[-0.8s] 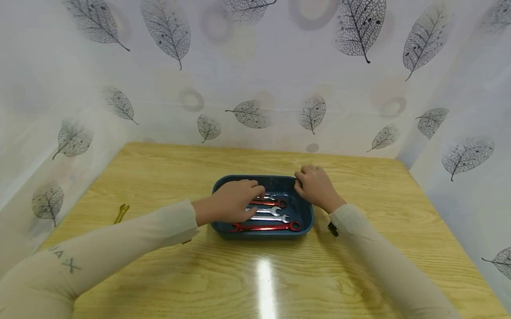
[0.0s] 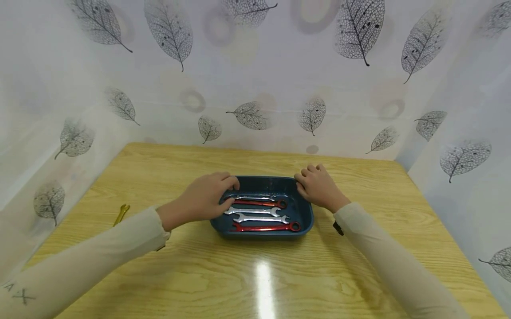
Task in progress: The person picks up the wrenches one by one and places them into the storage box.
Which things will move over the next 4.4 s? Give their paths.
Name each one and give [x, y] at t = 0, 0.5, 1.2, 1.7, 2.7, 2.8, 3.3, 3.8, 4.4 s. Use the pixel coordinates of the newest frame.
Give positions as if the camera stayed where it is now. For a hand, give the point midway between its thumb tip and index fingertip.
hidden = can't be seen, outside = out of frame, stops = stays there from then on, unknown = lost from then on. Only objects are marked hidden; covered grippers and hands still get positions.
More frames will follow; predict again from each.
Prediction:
left hand: [235, 196] [194, 182] [138, 183] [123, 198] [119, 217] [117, 218] [118, 223] [116, 225] [112, 228]

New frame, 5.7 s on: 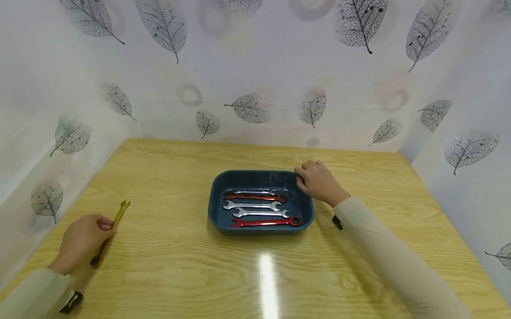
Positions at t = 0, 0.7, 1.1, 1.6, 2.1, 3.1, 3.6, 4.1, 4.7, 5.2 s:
gold combination wrench: [111, 232] [112, 233] [114, 230] [116, 230] [116, 230] [120, 228] [120, 227] [122, 228] [126, 218] [143, 200]
left hand: [113, 229] [115, 232] [117, 229] [119, 229] [119, 230] [121, 230] [122, 230] [123, 231] [124, 222] [140, 205]

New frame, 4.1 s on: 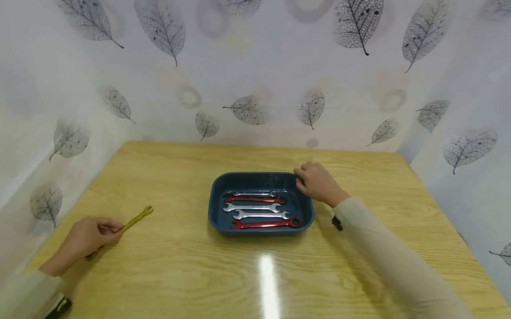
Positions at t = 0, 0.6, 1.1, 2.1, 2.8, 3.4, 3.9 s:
gold combination wrench: [121, 231] [125, 221] [142, 202] [189, 179] [232, 179] [248, 191] [261, 196]
left hand: [122, 234] [123, 225] [139, 207] [181, 186] [223, 184] [242, 195] [256, 200]

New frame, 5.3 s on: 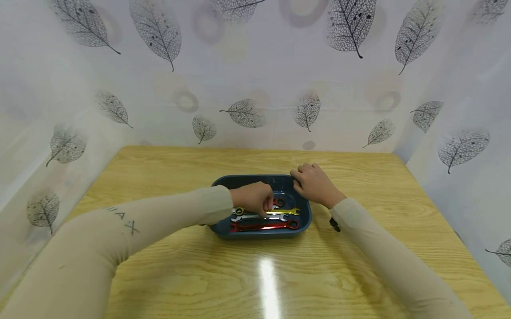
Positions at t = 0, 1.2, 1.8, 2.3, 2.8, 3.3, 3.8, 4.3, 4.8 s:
left hand: [267, 214] [268, 218] [268, 219] [269, 219] [268, 219] [268, 218] [268, 219] [271, 211] [270, 198]

